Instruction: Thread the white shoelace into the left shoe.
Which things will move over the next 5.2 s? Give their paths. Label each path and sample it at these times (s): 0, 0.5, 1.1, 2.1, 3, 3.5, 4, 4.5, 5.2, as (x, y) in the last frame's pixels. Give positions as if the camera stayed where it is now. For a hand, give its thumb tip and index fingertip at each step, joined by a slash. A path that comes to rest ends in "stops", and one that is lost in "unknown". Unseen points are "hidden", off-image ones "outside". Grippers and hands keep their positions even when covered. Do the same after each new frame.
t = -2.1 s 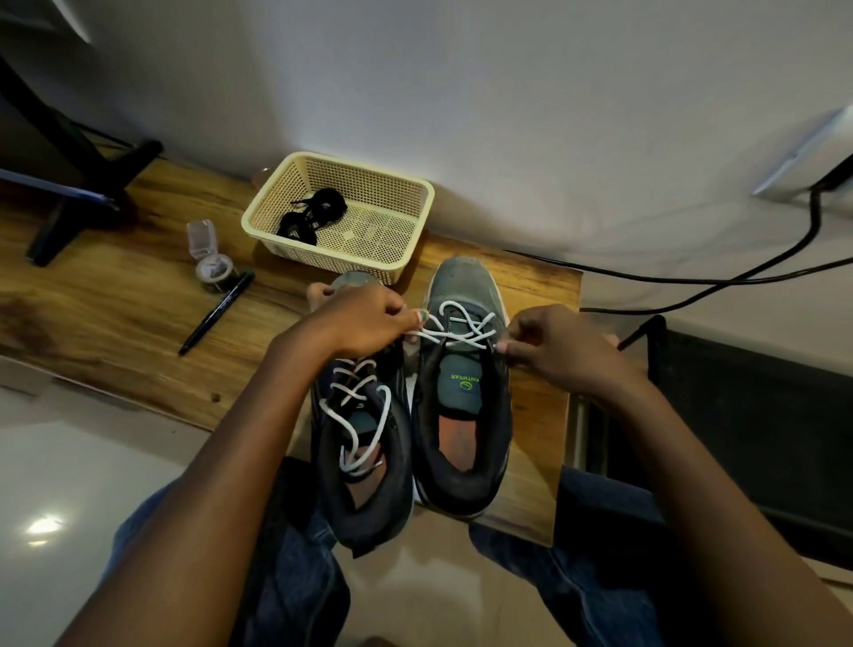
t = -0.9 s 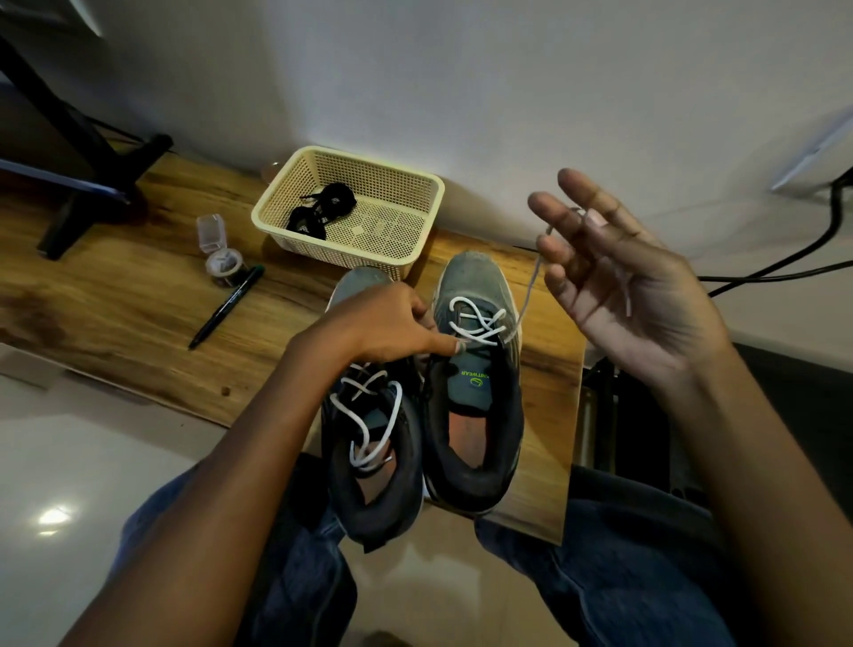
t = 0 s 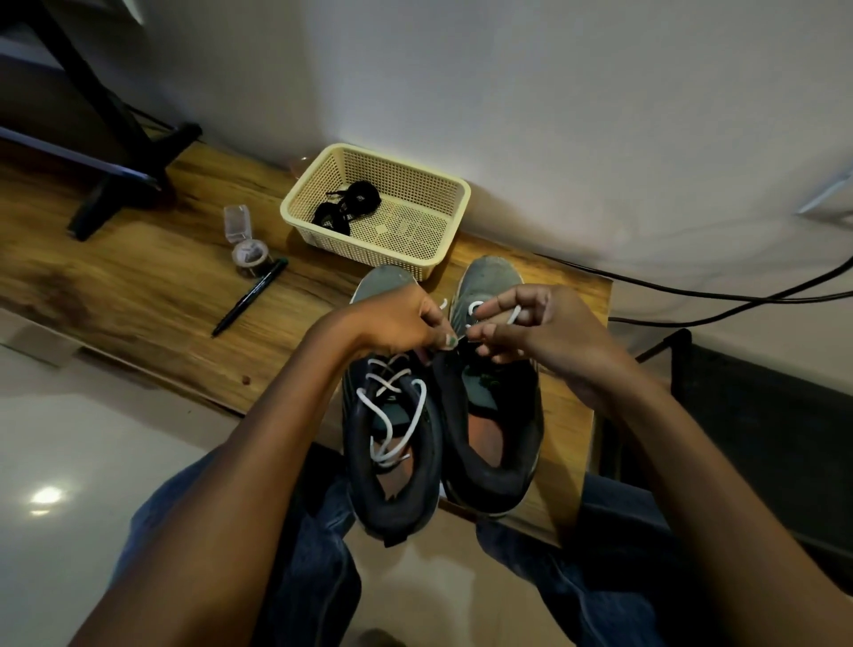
white shoelace: (476, 320) (479, 321) (474, 323) (483, 318) (491, 329) (487, 328) (490, 330) (490, 330) (494, 320)
left hand: (450, 341)/(454, 351) (449, 341)/(454, 350) (450, 338)/(452, 351) (449, 346)/(455, 344) (450, 343)/(450, 347) (365, 297)/(353, 308) (368, 266)/(359, 265) (439, 264)/(421, 304) (500, 226)/(533, 219)
right hand: (482, 330)/(475, 318) (489, 320)/(489, 298) (467, 352)/(472, 343) (485, 341)/(506, 338) (512, 376)/(532, 330) (524, 373)/(541, 351) (512, 371)/(539, 343) (505, 372)/(532, 348) (477, 298)/(482, 295)

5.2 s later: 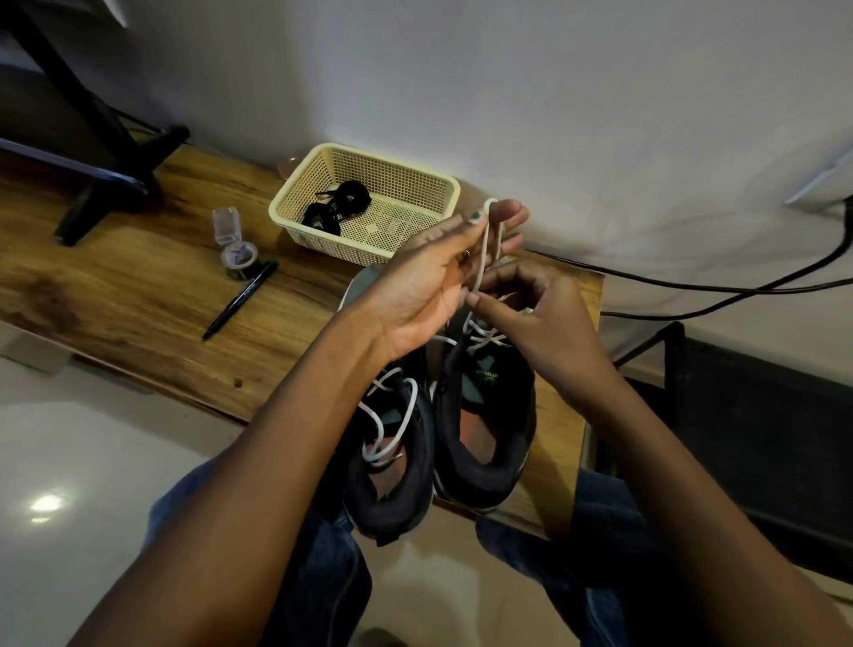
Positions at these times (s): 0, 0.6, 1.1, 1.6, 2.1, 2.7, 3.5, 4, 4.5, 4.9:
white shoelace: (482, 317) (500, 326) (508, 328) (521, 336) (523, 337) (522, 338) (524, 334) (514, 334) (506, 332) (501, 329)
left hand: (485, 223)/(518, 215) (523, 291)/(533, 259) (510, 313)/(498, 314) (525, 341)/(514, 343) (531, 347)/(519, 344) (526, 347)/(517, 347) (531, 351)/(525, 341) (535, 353)/(521, 317) (484, 391)/(480, 309) (474, 388)/(463, 315)
right hand: (465, 295)/(470, 293) (520, 281)/(522, 269) (498, 338)/(521, 342) (536, 370)/(528, 362) (534, 370)/(527, 361) (528, 368)/(531, 364) (533, 353)/(532, 359) (538, 364)/(532, 362) (588, 326)/(584, 327) (650, 291)/(647, 287)

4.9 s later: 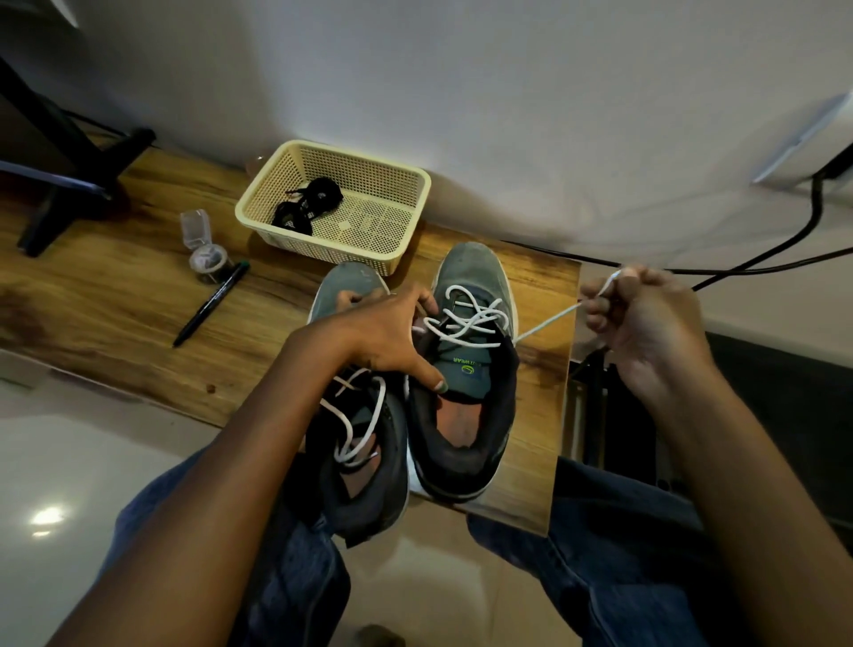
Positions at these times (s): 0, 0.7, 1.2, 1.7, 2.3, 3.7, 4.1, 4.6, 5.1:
white shoelace: (473, 321) (465, 319) (441, 315) (439, 311) (443, 310) (451, 327) (457, 324) (457, 324) (471, 324)
left hand: (447, 382)/(435, 309) (438, 339)/(415, 342) (414, 338)/(412, 341) (400, 336)/(411, 338) (404, 349)/(416, 340) (348, 317)/(347, 323) (399, 312)/(394, 318) (454, 230)/(470, 263) (466, 284)/(470, 281)
right hand: (619, 276)/(614, 272) (505, 287)/(498, 277) (431, 342)/(433, 329) (429, 344)/(452, 342) (441, 343)/(458, 341) (483, 360)/(513, 328) (479, 357)/(503, 326) (501, 274)/(512, 298) (477, 351)/(496, 353)

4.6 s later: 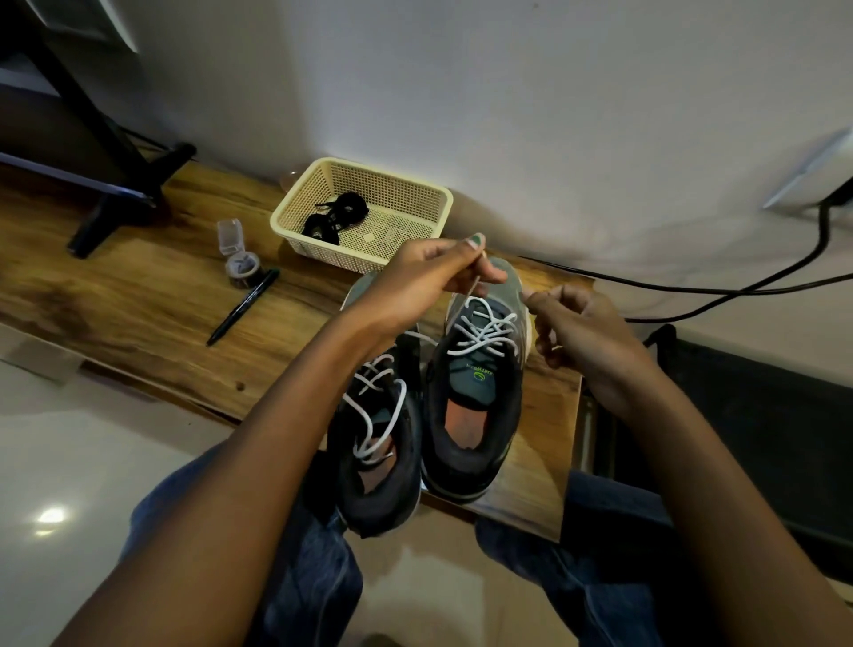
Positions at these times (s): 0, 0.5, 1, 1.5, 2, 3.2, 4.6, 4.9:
white shoelace: (480, 331) (492, 333) (510, 333) (508, 332) (508, 326) (498, 323) (495, 341) (490, 333)
left hand: (479, 244)/(494, 275) (488, 295)/(492, 292) (513, 354)/(513, 348) (519, 346)/(512, 348) (522, 345)/(513, 350) (522, 345)/(513, 348) (506, 377)/(515, 296) (488, 385)/(461, 289)
right hand: (521, 287)/(531, 309) (497, 358)/(514, 361) (524, 379)/(524, 375) (520, 376)/(526, 374) (519, 376)/(529, 373) (524, 378)/(531, 369) (532, 362)/(527, 367) (563, 347)/(557, 347)

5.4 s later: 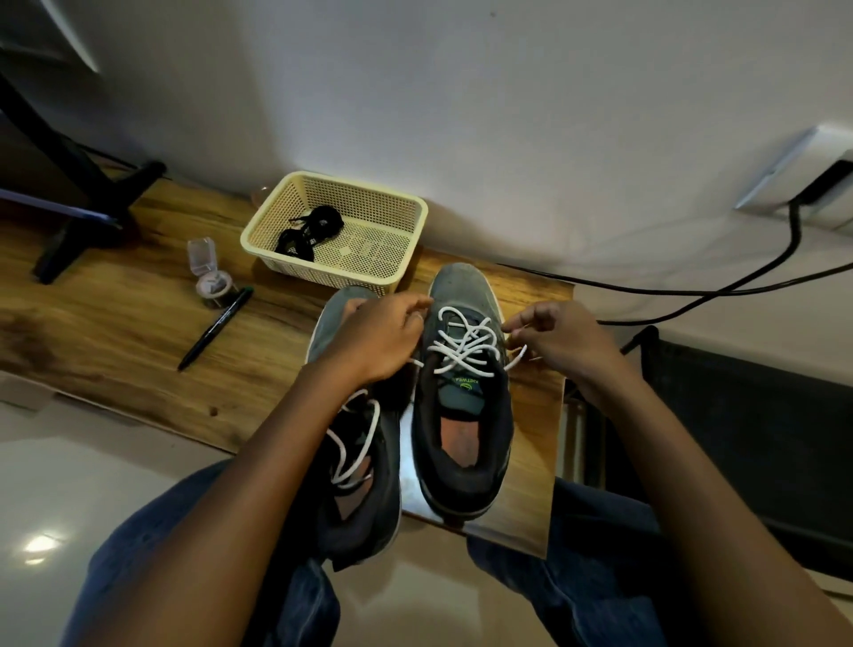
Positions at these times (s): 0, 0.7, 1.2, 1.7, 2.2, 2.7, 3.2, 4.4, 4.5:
left hand: (424, 310)/(434, 298) (442, 322)/(445, 320) (439, 330)/(445, 321) (447, 333)/(453, 329) (444, 332)/(452, 325) (443, 325)/(442, 320) (440, 339)/(446, 340) (441, 348)/(447, 342) (441, 349)/(449, 343)
right hand: (517, 334)/(507, 333) (500, 334)/(499, 336) (497, 344)/(494, 341) (500, 337)/(497, 332) (503, 340)/(502, 340) (508, 336)/(504, 336) (500, 363)/(500, 359) (500, 348)/(499, 352) (506, 342)/(502, 349)

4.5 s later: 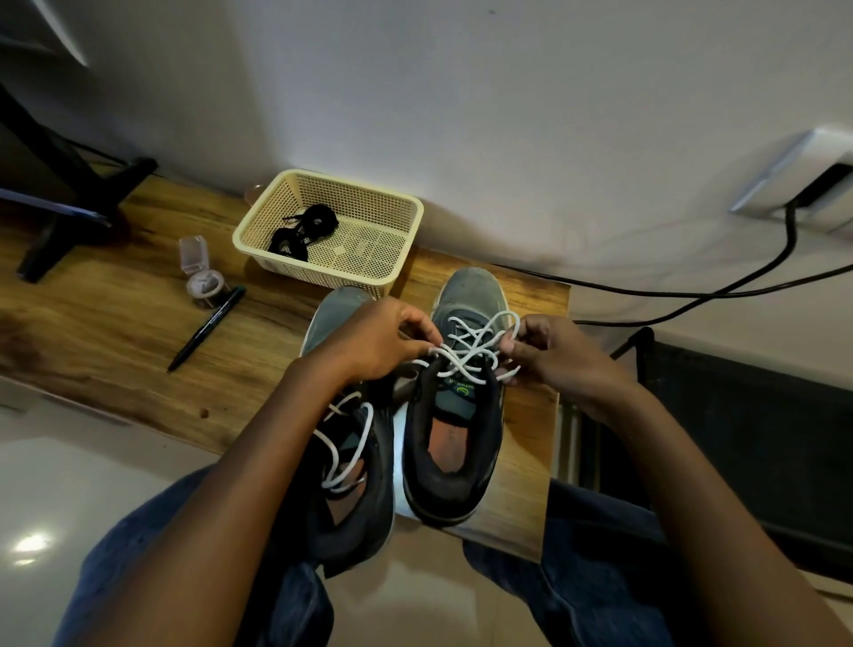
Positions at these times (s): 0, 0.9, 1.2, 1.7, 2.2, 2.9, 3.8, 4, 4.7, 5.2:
left hand: (435, 351)/(443, 345) (439, 331)/(444, 332) (443, 335)/(449, 331) (434, 338)/(433, 327) (431, 348)/(431, 348) (429, 348)/(431, 352) (430, 358)/(436, 353) (436, 356)/(443, 351) (438, 322)/(440, 327) (427, 300)/(428, 309)
right hand: (500, 343)/(497, 351) (502, 341)/(499, 348) (502, 340)/(498, 347) (502, 350)/(522, 338) (491, 359)/(490, 363) (492, 371)/(485, 366) (512, 337)/(506, 345) (510, 333)/(508, 344) (507, 340)/(508, 345) (507, 340)/(508, 346)

